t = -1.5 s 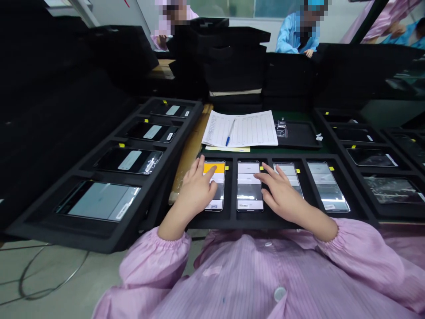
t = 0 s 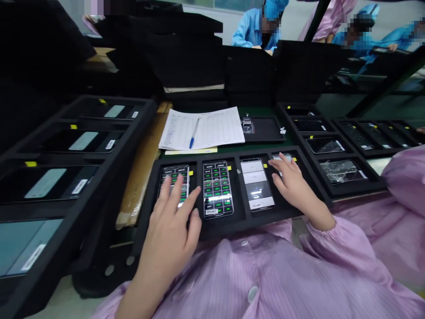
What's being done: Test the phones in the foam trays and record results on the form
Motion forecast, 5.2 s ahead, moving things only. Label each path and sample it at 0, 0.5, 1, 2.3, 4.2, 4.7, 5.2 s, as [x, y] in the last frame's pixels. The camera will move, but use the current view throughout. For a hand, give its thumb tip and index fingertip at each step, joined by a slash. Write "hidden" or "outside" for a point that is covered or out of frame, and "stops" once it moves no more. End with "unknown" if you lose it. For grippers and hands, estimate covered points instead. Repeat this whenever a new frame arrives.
smartphone with yellow tag: [173, 188] [173, 188] [173, 188] [173, 188] [170, 201] [170, 199] [169, 197]
left hand: [196, 211]/[200, 190] [250, 176]/[249, 167] [250, 175]/[250, 164] [216, 187]/[227, 164] [169, 170]/[168, 171] unknown
right hand: [276, 174]/[269, 164] [301, 177]/[291, 169] [305, 182]/[297, 178] [305, 180]/[302, 169] [291, 186]/[291, 176] [290, 183]/[289, 175] [291, 186]/[290, 178]

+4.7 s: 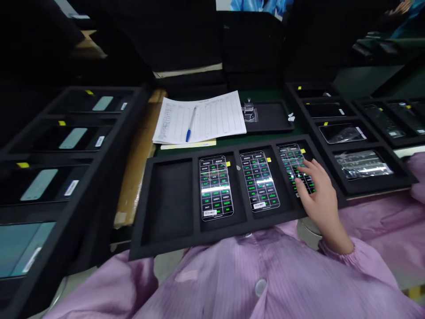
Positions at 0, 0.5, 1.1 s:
smartphone with yellow tag: [161, 202] [161, 199] [172, 203]

